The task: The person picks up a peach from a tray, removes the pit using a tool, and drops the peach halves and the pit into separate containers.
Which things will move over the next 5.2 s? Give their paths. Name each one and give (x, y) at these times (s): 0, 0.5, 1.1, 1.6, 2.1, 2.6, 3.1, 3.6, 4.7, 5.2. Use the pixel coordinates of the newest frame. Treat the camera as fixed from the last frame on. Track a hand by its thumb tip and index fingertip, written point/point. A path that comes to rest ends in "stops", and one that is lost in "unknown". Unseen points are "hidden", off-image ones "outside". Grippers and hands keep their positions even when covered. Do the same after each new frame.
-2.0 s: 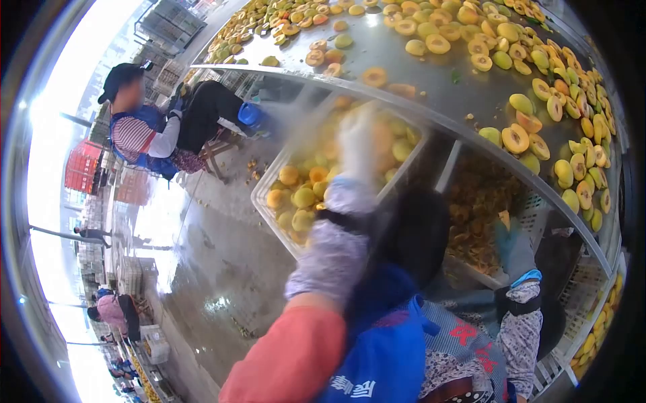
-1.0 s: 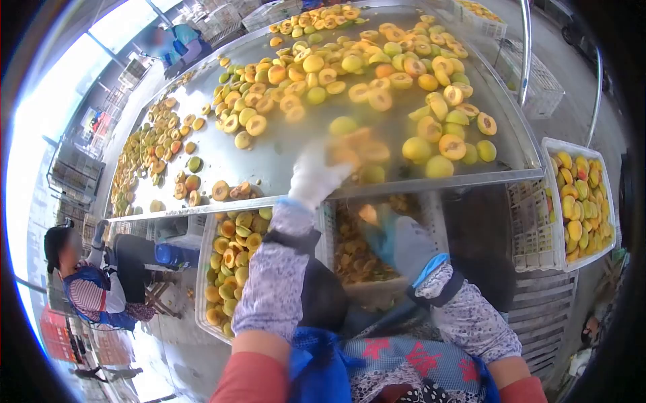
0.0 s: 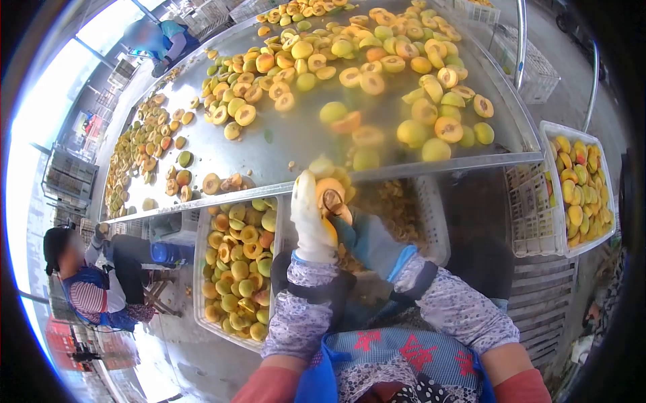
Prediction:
small pitting knife: (342, 213) (342, 217) (344, 218) (340, 220) (336, 218) (374, 228) (352, 231) (363, 210) (361, 203) (351, 210)
yellow-green peach half: (333, 113) (333, 113) (333, 113) (333, 113) (333, 113) (333, 113) (333, 113) hidden (341, 182) (336, 190)
left hand: (318, 178)/(326, 170) (327, 184)/(333, 181) (319, 181)/(339, 185) (314, 181)/(329, 181) (304, 176)/(325, 180) (207, 255)/(208, 251) (221, 264)/(209, 257) (349, 113)/(345, 94) (353, 174)/(340, 159) (313, 163)/(344, 164)
right hand: (331, 217)/(336, 219) (332, 223)/(340, 221) (336, 224)/(351, 219) (328, 222)/(330, 243) (343, 236)/(347, 247) (367, 236)/(380, 231) (349, 240)/(365, 233) (363, 220)/(372, 213) (348, 207)/(344, 224) (339, 215)/(342, 237)

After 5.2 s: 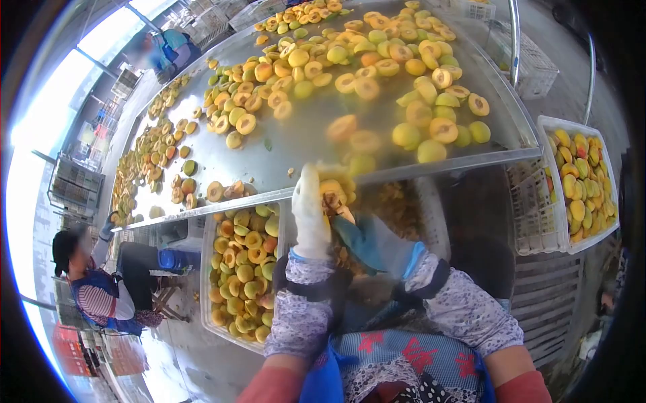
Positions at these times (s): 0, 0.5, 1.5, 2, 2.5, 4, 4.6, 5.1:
small pitting knife: (345, 214) (353, 222) (363, 232) (354, 217) (372, 177) hidden (359, 218) (365, 233)
yellow-green peach half: (332, 194) (355, 200) hidden hidden hidden hidden hidden hidden
orange peach half: (342, 128) (342, 128) (342, 128) (342, 128) (341, 135) (340, 186) (319, 182) hidden
left hand: (306, 169)/(336, 169) (323, 176)/(350, 200) (221, 263)/(217, 264) (331, 121)/(309, 103) (335, 127)/(339, 120) (322, 161)/(342, 172) (277, 166)/(300, 165) (199, 253)/(198, 257)
right hand: (333, 218)/(337, 239) (339, 225)/(351, 255) (363, 241)/(376, 232) (353, 227)/(361, 213) (360, 193)/(370, 186) (334, 210)/(345, 244) (356, 239)/(363, 232) (361, 240)/(376, 234)

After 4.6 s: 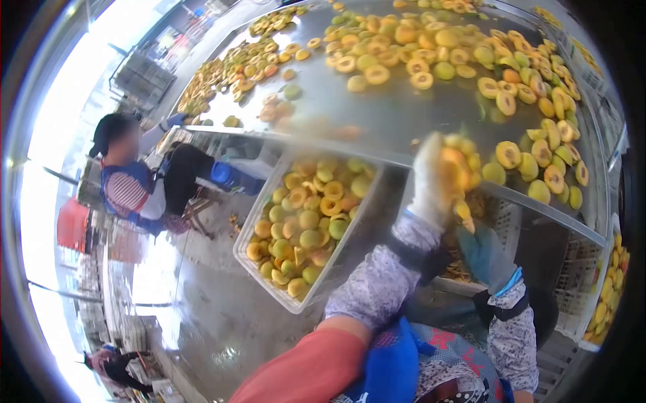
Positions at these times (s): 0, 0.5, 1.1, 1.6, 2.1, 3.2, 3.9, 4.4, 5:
small pitting knife: (466, 220) (454, 235) (457, 219) (478, 227) (505, 196) (481, 208) (467, 212) (456, 231) (457, 217)
yellow peach half: (508, 154) (508, 154) (508, 154) (513, 151) (502, 172) (483, 182) (472, 189) hidden hidden
left hand: (431, 133)/(454, 144) (272, 181)/(266, 184) (310, 133)/(297, 122) (519, 159)/(517, 141) (503, 145)/(510, 145) (490, 158)/(493, 161) (465, 147)/(485, 165) (288, 168)/(288, 172) (289, 165)/(285, 153)
right hand: (458, 239)/(461, 234) (450, 240)/(462, 240) (454, 227)/(463, 228) (477, 239)/(486, 234) (494, 204)/(494, 193) (475, 207)/(457, 225) (467, 224)/(461, 253) (452, 236)/(465, 239) (454, 224)/(463, 227)

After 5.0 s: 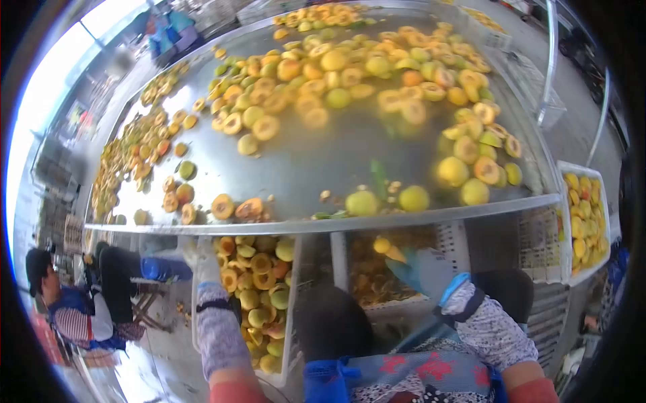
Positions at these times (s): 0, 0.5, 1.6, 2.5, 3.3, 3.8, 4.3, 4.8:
small pitting knife: (396, 255) (435, 248) (434, 242) (425, 259) (408, 265) (393, 269) (412, 260) (421, 251)
yellow peach half: (452, 171) (454, 172) (413, 217) (400, 226) (345, 219) hidden hidden hidden
left hand: (209, 248)/(201, 237) (462, 186)/(477, 164) (471, 222)/(464, 202) (436, 212)/(441, 217) (329, 214)/(345, 212) (236, 276)/(218, 273) (294, 111)/(272, 95) (349, 126)/(340, 115)
right hand: (395, 265)/(405, 260) (436, 258)/(444, 255) (430, 252)/(424, 250) (424, 262)/(405, 285) (410, 276)/(419, 269) (392, 277)/(403, 268) (414, 272)/(421, 262) (424, 265)/(432, 257)

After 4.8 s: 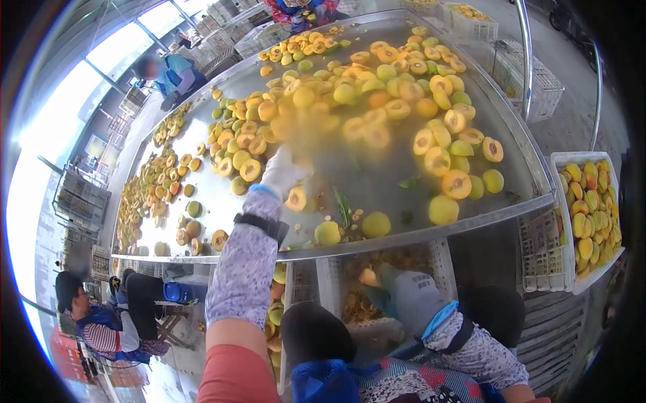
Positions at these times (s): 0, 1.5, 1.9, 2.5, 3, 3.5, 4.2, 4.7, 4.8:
small pitting knife: (369, 277) (358, 272) (367, 276) (379, 282) (387, 286) (374, 286) (362, 260) (358, 270) (355, 274)
yellow peach half: (301, 161) (341, 258) (349, 253) (354, 265) (250, 290) hidden hidden hidden hidden
orange-yellow peach half: (296, 198) (296, 198) (296, 198) (296, 198) (296, 198) (296, 198) (340, 246) (346, 260) (346, 261)
left hand: (309, 164)/(303, 154) (319, 240)/(336, 222) (335, 242)/(347, 231) (339, 251)/(357, 242) (238, 281)/(241, 271) (238, 268)/(226, 258) (325, 231)/(328, 214) (338, 247)/(343, 231) (342, 247)/(342, 232)
right hand: (371, 290)/(382, 282) (345, 287)/(347, 284) (352, 292)/(352, 310) (357, 293)/(363, 313) (383, 299)/(398, 288) (373, 297)/(387, 288) (353, 277)/(364, 263) (347, 280)/(352, 277) (344, 284)/(348, 285)

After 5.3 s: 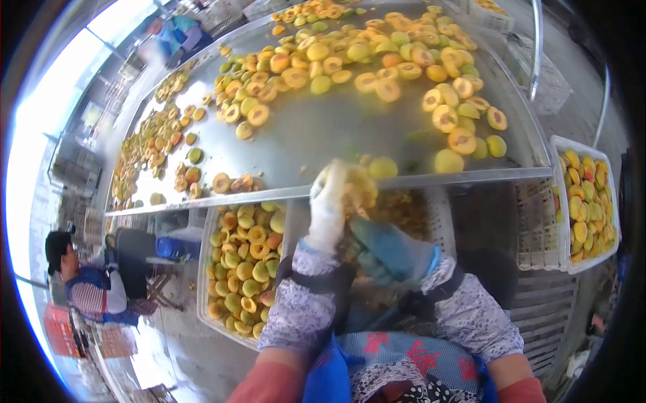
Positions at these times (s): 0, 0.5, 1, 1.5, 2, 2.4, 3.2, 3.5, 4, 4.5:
small pitting knife: (360, 213) (363, 231) (370, 236) (369, 232) (376, 220) (405, 210) (382, 187) (378, 201) (375, 210) (359, 229)
orange-yellow peach half: (355, 189) (325, 194) hidden hidden hidden hidden hidden hidden hidden hidden
yellow peach half: hidden hidden hidden hidden hidden (369, 64) (365, 162) (371, 182) (367, 190) (356, 202)
left hand: (345, 164)/(365, 176) (297, 165)/(319, 162) (256, 247)/(245, 240) (226, 226)/(218, 219) (201, 213)/(194, 204) (368, 70)/(367, 54) (367, 156)/(354, 136) (376, 167)/(372, 156) (361, 169)/(371, 155) (343, 168)/(369, 176)
right hand: (355, 234)/(352, 247) (363, 243)/(370, 254) (370, 243)/(383, 237) (365, 241)/(378, 233) (372, 228)/(386, 225) (406, 218)/(415, 220) (377, 203)/(385, 198) (371, 211)/(380, 210) (365, 216)/(364, 225) (361, 222)/(368, 255)

